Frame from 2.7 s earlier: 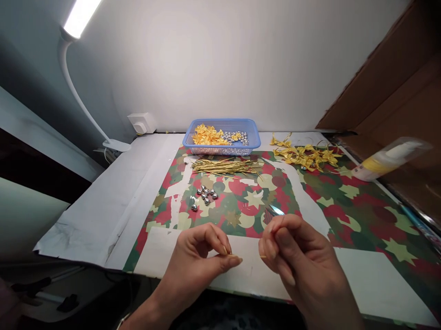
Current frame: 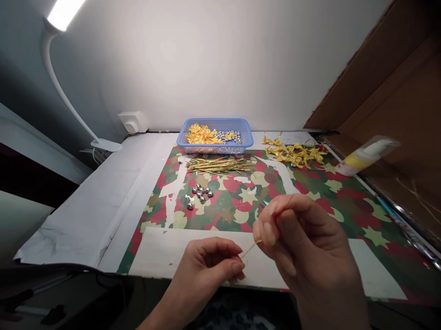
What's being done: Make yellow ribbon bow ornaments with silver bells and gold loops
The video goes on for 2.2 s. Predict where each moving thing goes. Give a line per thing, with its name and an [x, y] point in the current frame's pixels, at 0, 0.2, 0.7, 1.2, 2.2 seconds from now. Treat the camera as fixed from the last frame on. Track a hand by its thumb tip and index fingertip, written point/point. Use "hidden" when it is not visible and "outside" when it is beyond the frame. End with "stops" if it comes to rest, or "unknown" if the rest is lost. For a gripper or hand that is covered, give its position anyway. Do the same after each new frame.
thin gold string: [251, 247] [251, 245] [251, 246] [246, 254] [267, 230]
left hand: [248, 260]/[245, 258] [245, 252]/[242, 263] [197, 219]/[203, 238] [242, 260]/[258, 273] [224, 245]/[204, 243]
right hand: [277, 201]/[270, 218] [281, 205]/[273, 217] [261, 221]/[258, 226] [261, 220]/[257, 233] [275, 210]/[273, 210]

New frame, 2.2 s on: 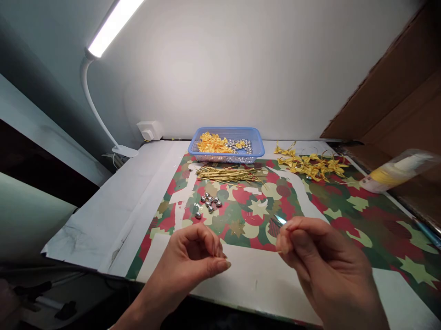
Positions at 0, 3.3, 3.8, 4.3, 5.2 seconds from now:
bunch of yellow ribbon bows: hidden [216, 145] [217, 144] [183, 159] [171, 197]
right hand: [289, 230]/[287, 229] [222, 150]/[220, 146] [213, 142]/[213, 137] [189, 156]/[185, 161] [222, 216]/[208, 202]

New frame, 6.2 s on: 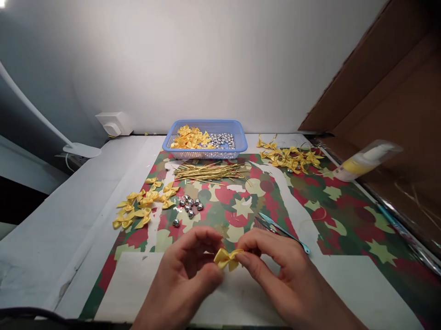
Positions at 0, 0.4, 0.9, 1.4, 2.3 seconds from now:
yellow ribbon bow: [228, 258] [233, 264] stops
left hand: [225, 253]/[224, 240] [235, 267]/[234, 258] [231, 263]/[227, 275] [231, 261]/[224, 267] [239, 269]/[228, 240]
right hand: [240, 249]/[241, 267] [246, 258]/[236, 265] [247, 264]/[247, 283] [246, 257]/[249, 274] [228, 245]/[223, 238]

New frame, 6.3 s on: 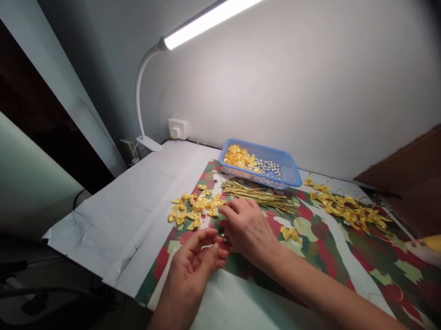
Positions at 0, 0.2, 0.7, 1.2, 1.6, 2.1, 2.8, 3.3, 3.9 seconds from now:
yellow ribbon bow: [214, 205] [214, 205] [217, 203] [218, 217] [279, 256] [326, 320] outside outside [307, 329]
left hand: [223, 239]/[220, 232] [229, 245]/[224, 237] [238, 241]/[230, 235] [221, 232]/[223, 227] [266, 251]/[273, 259] [325, 310]/[319, 306] [309, 326]/outside [292, 319]/outside [290, 313]/outside
right hand: [227, 220]/[224, 219] [220, 216]/[219, 218] [226, 218]/[228, 218] [231, 225]/[236, 237] [306, 284]/[294, 285] [324, 301]/[314, 288] [325, 325]/[313, 326] [320, 323]/outside [322, 327]/outside

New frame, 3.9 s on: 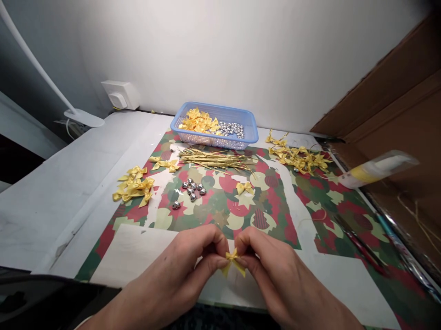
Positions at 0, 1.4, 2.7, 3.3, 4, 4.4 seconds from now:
yellow ribbon bow: [232, 260] [233, 261] [234, 245] [229, 245] [230, 244] [232, 249]
left hand: [222, 252]/[220, 264] [227, 258]/[223, 268] [229, 235]/[227, 218] [228, 244]/[229, 215] [226, 243]/[230, 229] [218, 242]/[221, 257]
right hand: [250, 255]/[244, 265] [247, 249]/[241, 264] [240, 232]/[240, 253] [230, 242]/[232, 254] [231, 239]/[232, 250] [232, 241]/[231, 254]

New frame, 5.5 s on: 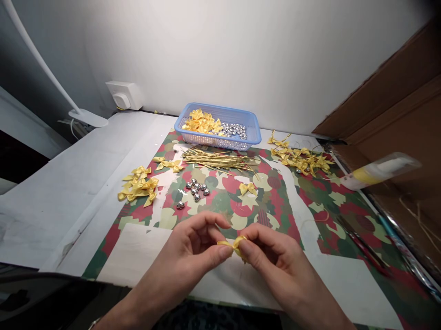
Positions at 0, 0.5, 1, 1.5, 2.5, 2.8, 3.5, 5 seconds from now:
yellow ribbon bow: [235, 246] [236, 241] [241, 234] [233, 233] [247, 196] stops
yellow ribbon bow: hidden hidden hidden hidden [148, 194] [148, 194] [183, 216] [234, 253]
left hand: [236, 241]/[232, 227] [231, 233]/[229, 216] [236, 235]/[233, 220] [230, 227]/[228, 217] [188, 215]/[193, 209] [177, 224]/[185, 227] [151, 210]/[161, 207] [227, 251]/[229, 257]
right hand: [238, 235]/[240, 258] [245, 228]/[239, 250] [233, 236]/[233, 218] [243, 235]/[237, 216] [266, 191]/[264, 197] [191, 190]/[184, 196] [184, 201]/[185, 211] [246, 245]/[245, 262]

